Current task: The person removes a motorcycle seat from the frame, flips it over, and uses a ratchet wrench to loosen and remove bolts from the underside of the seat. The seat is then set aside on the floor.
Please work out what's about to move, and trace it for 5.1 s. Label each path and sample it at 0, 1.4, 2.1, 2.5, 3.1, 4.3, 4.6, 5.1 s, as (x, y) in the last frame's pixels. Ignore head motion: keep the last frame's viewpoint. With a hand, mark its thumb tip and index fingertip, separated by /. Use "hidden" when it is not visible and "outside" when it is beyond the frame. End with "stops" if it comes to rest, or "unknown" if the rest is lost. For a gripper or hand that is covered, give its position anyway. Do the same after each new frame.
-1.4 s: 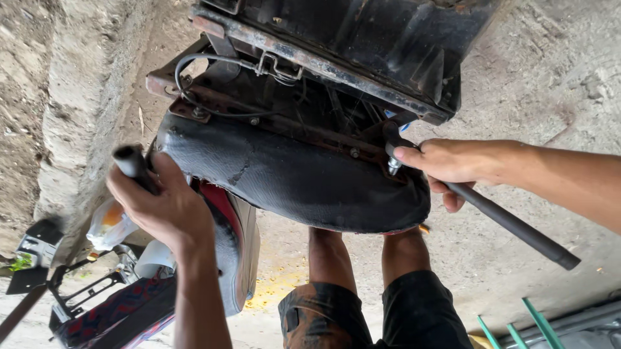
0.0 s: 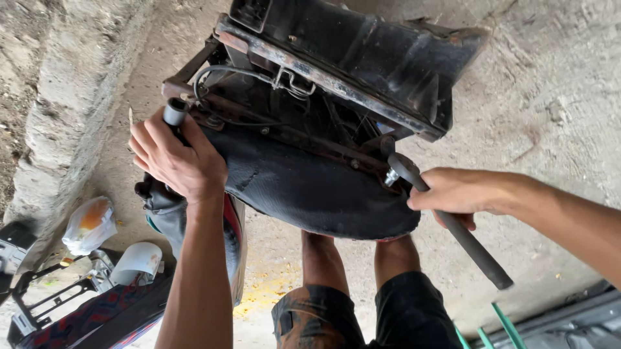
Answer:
ratchet wrench with long gray handle: (446, 217) (455, 209) (419, 168) (454, 198) (441, 195) (445, 210) (434, 176) (446, 215)
right hand: (421, 204)/(436, 211) (431, 206)/(436, 183) (419, 188)/(426, 168) (435, 201)/(435, 183) (425, 207)/(433, 183) (442, 221)/(438, 193) (429, 182)/(442, 182) (438, 218)/(430, 202)

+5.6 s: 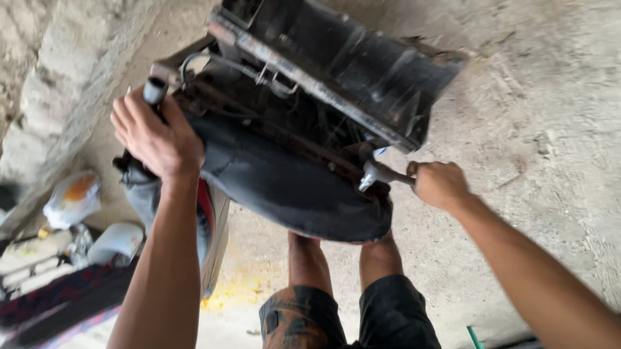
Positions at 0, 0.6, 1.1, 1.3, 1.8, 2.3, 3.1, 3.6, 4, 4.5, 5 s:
ratchet wrench with long gray handle: (404, 179) (416, 215) (392, 174) (412, 193) (412, 197) (392, 180) (403, 183) (415, 209) (415, 203) (385, 174) (412, 223)
right hand: (413, 175)/(409, 175) (416, 221)/(415, 193) (403, 177)/(405, 177) (410, 204)/(421, 193) (411, 206)/(417, 197) (396, 192)/(399, 184) (408, 193)/(414, 189) (410, 222)/(414, 216) (414, 213)/(412, 208) (392, 174)/(393, 177) (410, 230)/(414, 213)

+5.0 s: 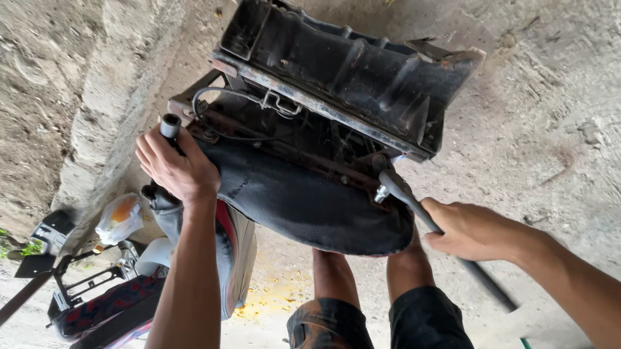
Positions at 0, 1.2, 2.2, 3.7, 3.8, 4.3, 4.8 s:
ratchet wrench with long gray handle: (436, 231) (440, 202) (442, 212) (410, 180) (410, 181) (451, 188) (333, 182)
black padded seat with metal frame: (293, 160) (295, 159) (296, 160) (295, 161) (295, 160) (300, 161) (283, 148)
black socket tool with silver tip: (170, 135) (176, 134) (176, 134) (172, 137) (173, 136) (186, 134) (197, 118)
left hand: (183, 129)/(168, 127) (187, 127)/(172, 126) (187, 128)/(172, 127) (184, 132)/(166, 127) (185, 131)/(169, 128) (198, 128)/(180, 125) (215, 120)/(193, 107)
right hand: (434, 239)/(438, 220) (446, 216)/(444, 211) (449, 226)/(445, 210) (418, 173)/(413, 164) (421, 184)/(416, 175) (440, 197)/(450, 209) (324, 198)/(329, 195)

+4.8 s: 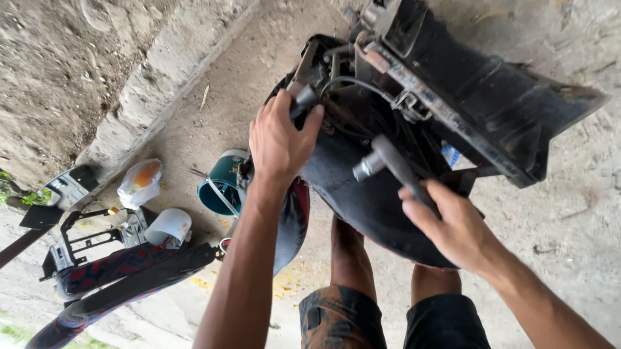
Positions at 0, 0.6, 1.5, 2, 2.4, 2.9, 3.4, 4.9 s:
ratchet wrench with long gray handle: (419, 192) (398, 159) (415, 156) (409, 159) (420, 154) (412, 157) (404, 161) (425, 144)
black padded seat with metal frame: (383, 150) (385, 147) (380, 154) (379, 158) (378, 152) (376, 154) (378, 152) (361, 155)
black socket tool with silver tip: (299, 104) (329, 65) (327, 66) (330, 57) (328, 60) (330, 55) (327, 57) (289, 91)
left hand: (319, 109)/(296, 91) (336, 102)/(318, 76) (337, 99)/(317, 78) (328, 96)/(319, 71) (335, 93)/(319, 70) (341, 81)/(318, 63) (340, 84)/(316, 69) (303, 92)/(287, 92)
right hand: (411, 207)/(407, 203) (392, 164)/(380, 168) (378, 136)/(371, 151) (371, 133)/(392, 160) (373, 131)/(384, 149) (370, 139)/(384, 158) (361, 159)/(375, 153) (417, 157)/(434, 149)

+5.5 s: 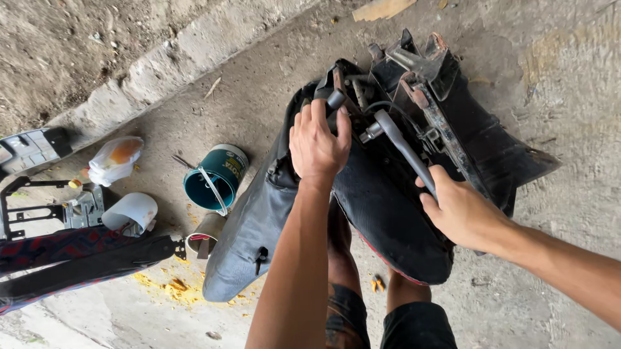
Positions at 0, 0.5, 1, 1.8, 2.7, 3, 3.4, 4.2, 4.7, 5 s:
ratchet wrench with long gray handle: (424, 174) (416, 165) (425, 165) (418, 181) (425, 173) (418, 164) (416, 164) (418, 164) (430, 172) (413, 164)
right hand: (419, 194)/(427, 180) (410, 178)/(427, 168) (418, 181)/(439, 175) (417, 192)/(428, 177) (421, 183)/(432, 171) (416, 171)/(400, 155) (412, 181)/(428, 179) (409, 188)/(415, 190) (414, 176)/(406, 174) (406, 180)/(416, 177)

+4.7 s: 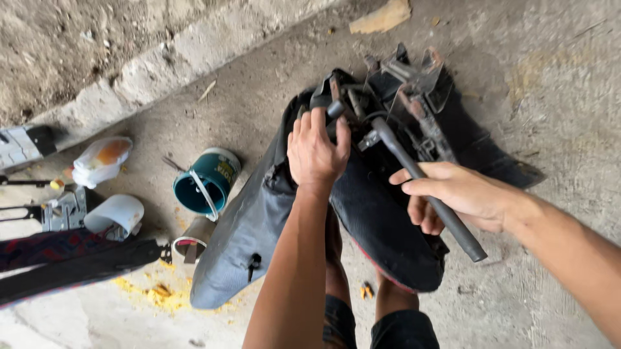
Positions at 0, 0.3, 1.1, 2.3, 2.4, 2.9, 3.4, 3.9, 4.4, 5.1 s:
ratchet wrench with long gray handle: (423, 182) (406, 174) (411, 176) (422, 184) (427, 183) (428, 163) (423, 196) (440, 185) (425, 197) (407, 175)
right hand: (408, 186)/(400, 184) (399, 190)/(409, 187) (407, 198)/(410, 193) (407, 166)/(406, 165) (403, 162)/(406, 177) (387, 139)/(395, 155) (394, 164)/(391, 130) (389, 123)/(390, 137) (387, 146)/(388, 121) (374, 129)/(384, 148)

